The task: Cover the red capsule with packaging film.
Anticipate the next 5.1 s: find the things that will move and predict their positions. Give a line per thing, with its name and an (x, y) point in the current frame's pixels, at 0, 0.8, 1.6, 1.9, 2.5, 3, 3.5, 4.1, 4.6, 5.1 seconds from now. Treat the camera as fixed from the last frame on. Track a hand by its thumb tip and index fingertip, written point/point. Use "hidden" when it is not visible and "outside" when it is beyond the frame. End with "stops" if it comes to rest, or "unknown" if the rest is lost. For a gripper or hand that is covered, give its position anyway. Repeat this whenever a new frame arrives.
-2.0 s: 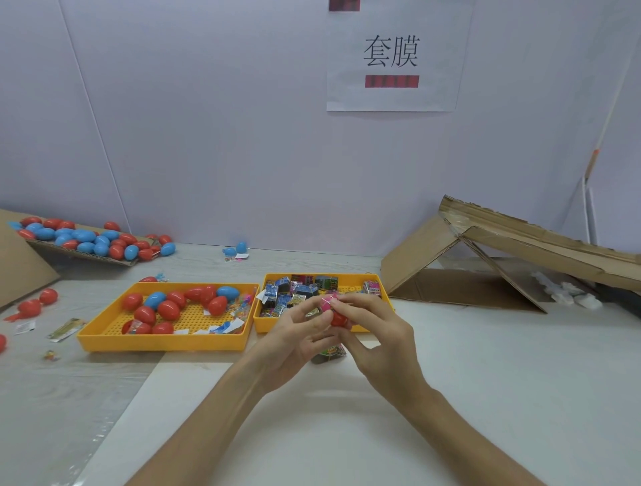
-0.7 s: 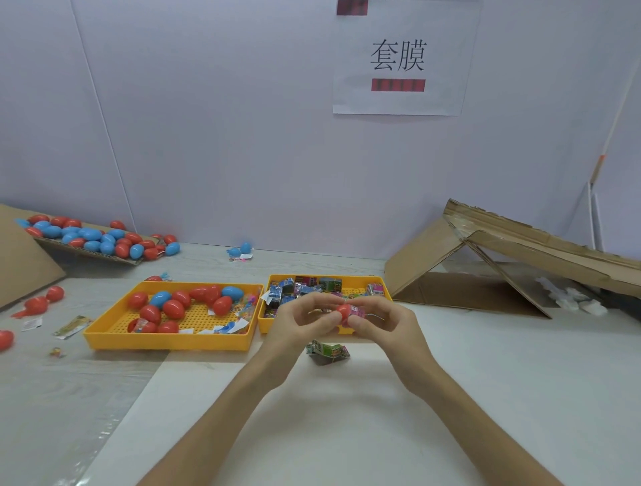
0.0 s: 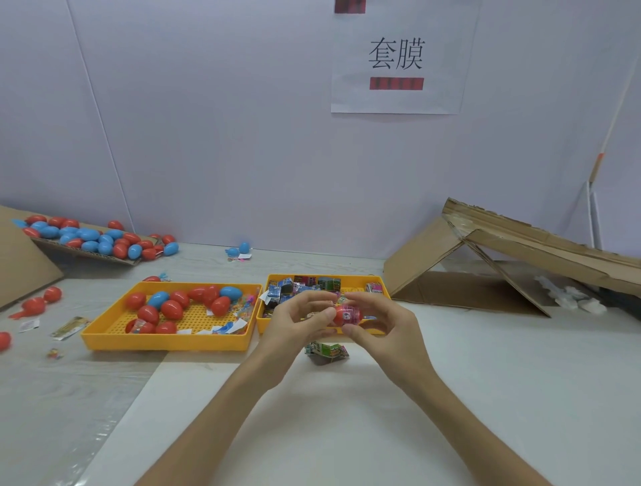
left hand: (335, 310)/(339, 298) (339, 319)/(339, 304) (341, 319)/(337, 310) (346, 325)/(336, 314) (346, 326)/(342, 299) (346, 324)/(340, 295) (342, 321)/(339, 289) (338, 315)/(341, 308) stops
right hand: (341, 324)/(344, 292) (343, 322)/(346, 293) (342, 322)/(345, 295) (338, 330)/(339, 310) (345, 324)/(342, 297) (345, 323)/(341, 299) (351, 317)/(346, 295) (346, 322)/(346, 304) (345, 321)/(347, 294) (346, 323)/(347, 304)

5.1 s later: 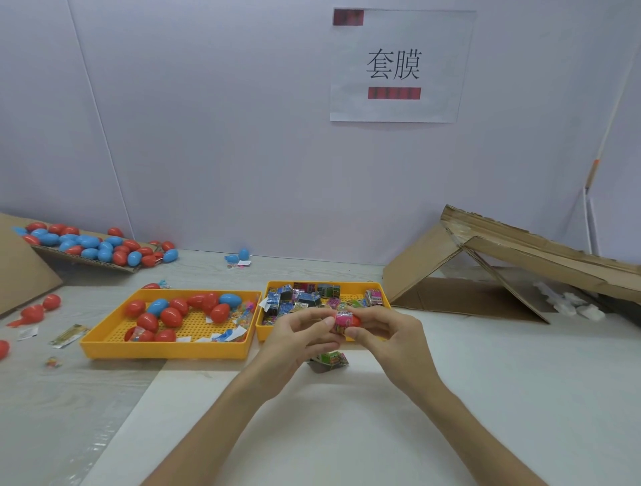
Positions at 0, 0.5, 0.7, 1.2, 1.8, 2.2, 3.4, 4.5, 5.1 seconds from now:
red capsule with pink film: (347, 322) (345, 322) (347, 322) (343, 316) (348, 325) (342, 314) (345, 321) (343, 331) (339, 346)
left hand: (334, 319)/(339, 312) (332, 314)/(341, 318) (334, 316)/(342, 318) (329, 312)/(339, 316) (335, 318)/(344, 321) (330, 312)/(336, 315) (338, 317)/(352, 307) (346, 331)/(348, 313) (351, 346)/(353, 324)
right hand: (346, 330)/(346, 311) (341, 336)/(345, 303) (345, 332)/(346, 309) (343, 332)/(347, 293) (344, 331)/(348, 318) (355, 317)/(355, 300) (336, 338)/(343, 303) (338, 344)/(339, 312) (335, 361)/(330, 330)

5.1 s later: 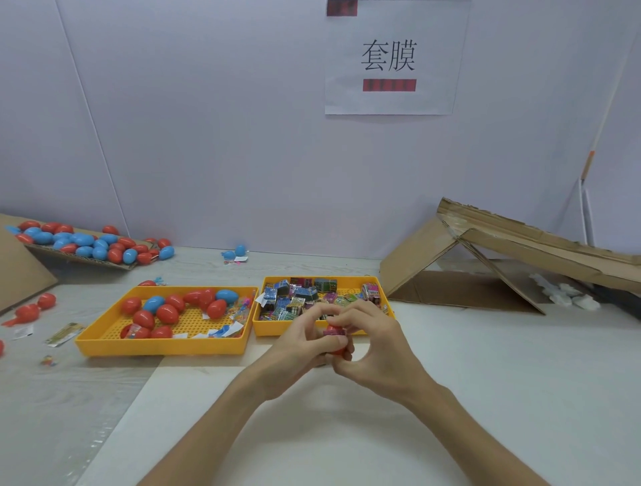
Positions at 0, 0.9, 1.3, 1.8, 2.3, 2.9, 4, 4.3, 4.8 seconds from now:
red capsule with pink film: (335, 340) (346, 322) (341, 312) (340, 315) (341, 315) (375, 262) hidden hidden hidden
left hand: (348, 340)/(350, 318) (350, 335)/(341, 309) (336, 314)/(338, 298) (340, 324)/(342, 300) (347, 326)/(340, 302) (328, 325)/(332, 324) (329, 363)/(337, 328) stops
right hand: (332, 355)/(327, 324) (336, 338)/(335, 305) (347, 314)/(348, 306) (352, 310)/(350, 312) (348, 309)/(347, 304) (380, 263)/(371, 263) (341, 359)/(329, 351) (336, 361)/(332, 355) (339, 360)/(340, 360)

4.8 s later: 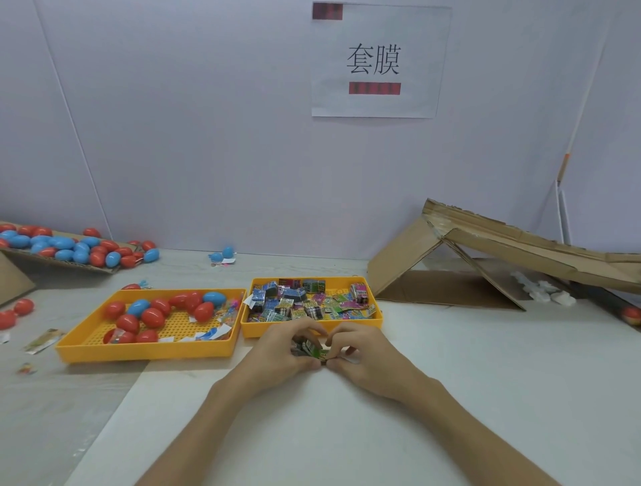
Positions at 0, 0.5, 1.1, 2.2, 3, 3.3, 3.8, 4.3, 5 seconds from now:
red plastic capsule: (193, 302) (193, 302) (193, 302) (205, 308) (307, 332) (308, 334) (298, 323) (304, 327) (301, 329)
green printed film sleeve: hidden (318, 353) (330, 358) (344, 325) (340, 338) (341, 343) (328, 316) stops
left hand: (321, 363)/(326, 332) (320, 363)/(327, 332) (321, 363)/(328, 332) (208, 312)/(205, 293) (337, 332)/(335, 331) (343, 334)/(337, 336) (325, 315)/(326, 323) (329, 319)/(332, 326) (332, 317)/(329, 333)
right hand: (328, 360)/(328, 360) (330, 357)/(327, 360) (345, 353)/(344, 357) (350, 330)/(348, 314) (338, 332)/(335, 320) (335, 332)/(334, 322) (343, 322)/(347, 314) (334, 325)/(337, 328) (331, 326)/(338, 316)

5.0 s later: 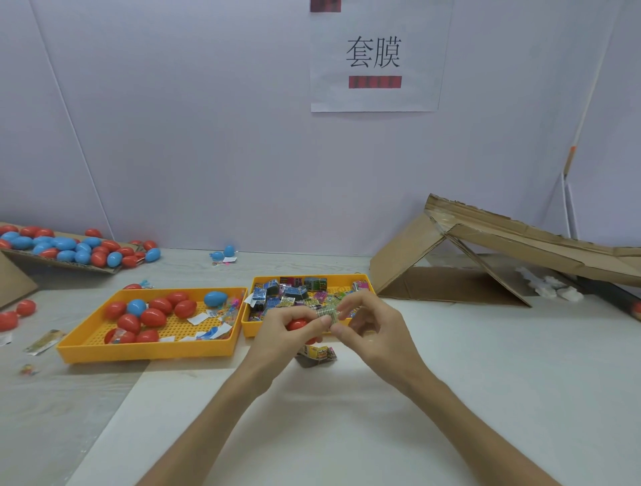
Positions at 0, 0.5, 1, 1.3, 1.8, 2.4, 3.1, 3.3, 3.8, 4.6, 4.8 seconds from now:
red plastic capsule: (301, 329) (303, 333) (308, 332) (312, 330) (314, 327) (317, 321) (316, 306) (315, 309) (321, 317) stops
green printed film sleeve: (330, 315) (329, 314) (329, 316) (335, 312) (339, 306) (343, 307) (337, 303) (335, 306) (337, 311) (335, 316) (334, 316)
left hand: (333, 316)/(330, 332) (325, 308)/(327, 332) (319, 303)/(328, 318) (319, 306)/(330, 315) (317, 314)/(334, 311) (317, 308)/(332, 301) (325, 312)/(321, 288) (327, 312)/(324, 288) (333, 324)/(332, 302) (334, 325)/(333, 307) (334, 327)/(333, 307)
right hand: (332, 325)/(339, 314) (328, 325)/(334, 327) (337, 322)/(334, 323) (346, 314)/(343, 315) (350, 308)/(349, 311) (353, 305)/(350, 308) (346, 307)/(341, 296) (346, 311)/(339, 301) (340, 314)/(336, 301) (336, 320)/(335, 315) (336, 321)/(335, 317)

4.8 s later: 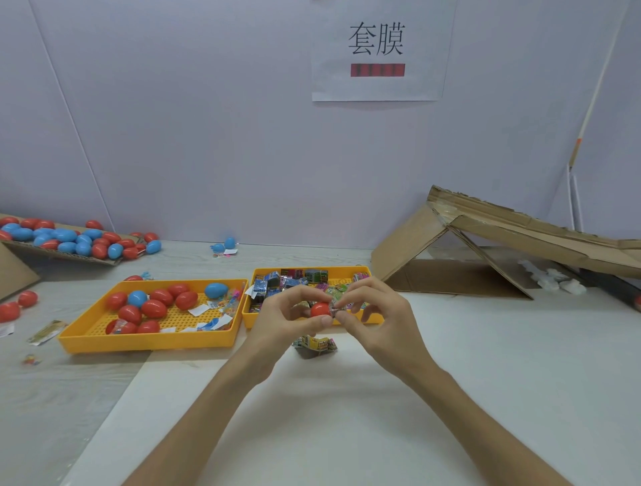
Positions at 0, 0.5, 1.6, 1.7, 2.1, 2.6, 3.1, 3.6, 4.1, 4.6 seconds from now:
right hand: (337, 312)/(336, 308) (338, 311)/(335, 310) (341, 312)/(338, 308) (339, 312)/(338, 307) (332, 314)/(333, 302) (341, 304)/(339, 288) (337, 311)/(337, 309) (336, 312)/(336, 311) (335, 315)/(336, 313) (335, 316)/(334, 316)

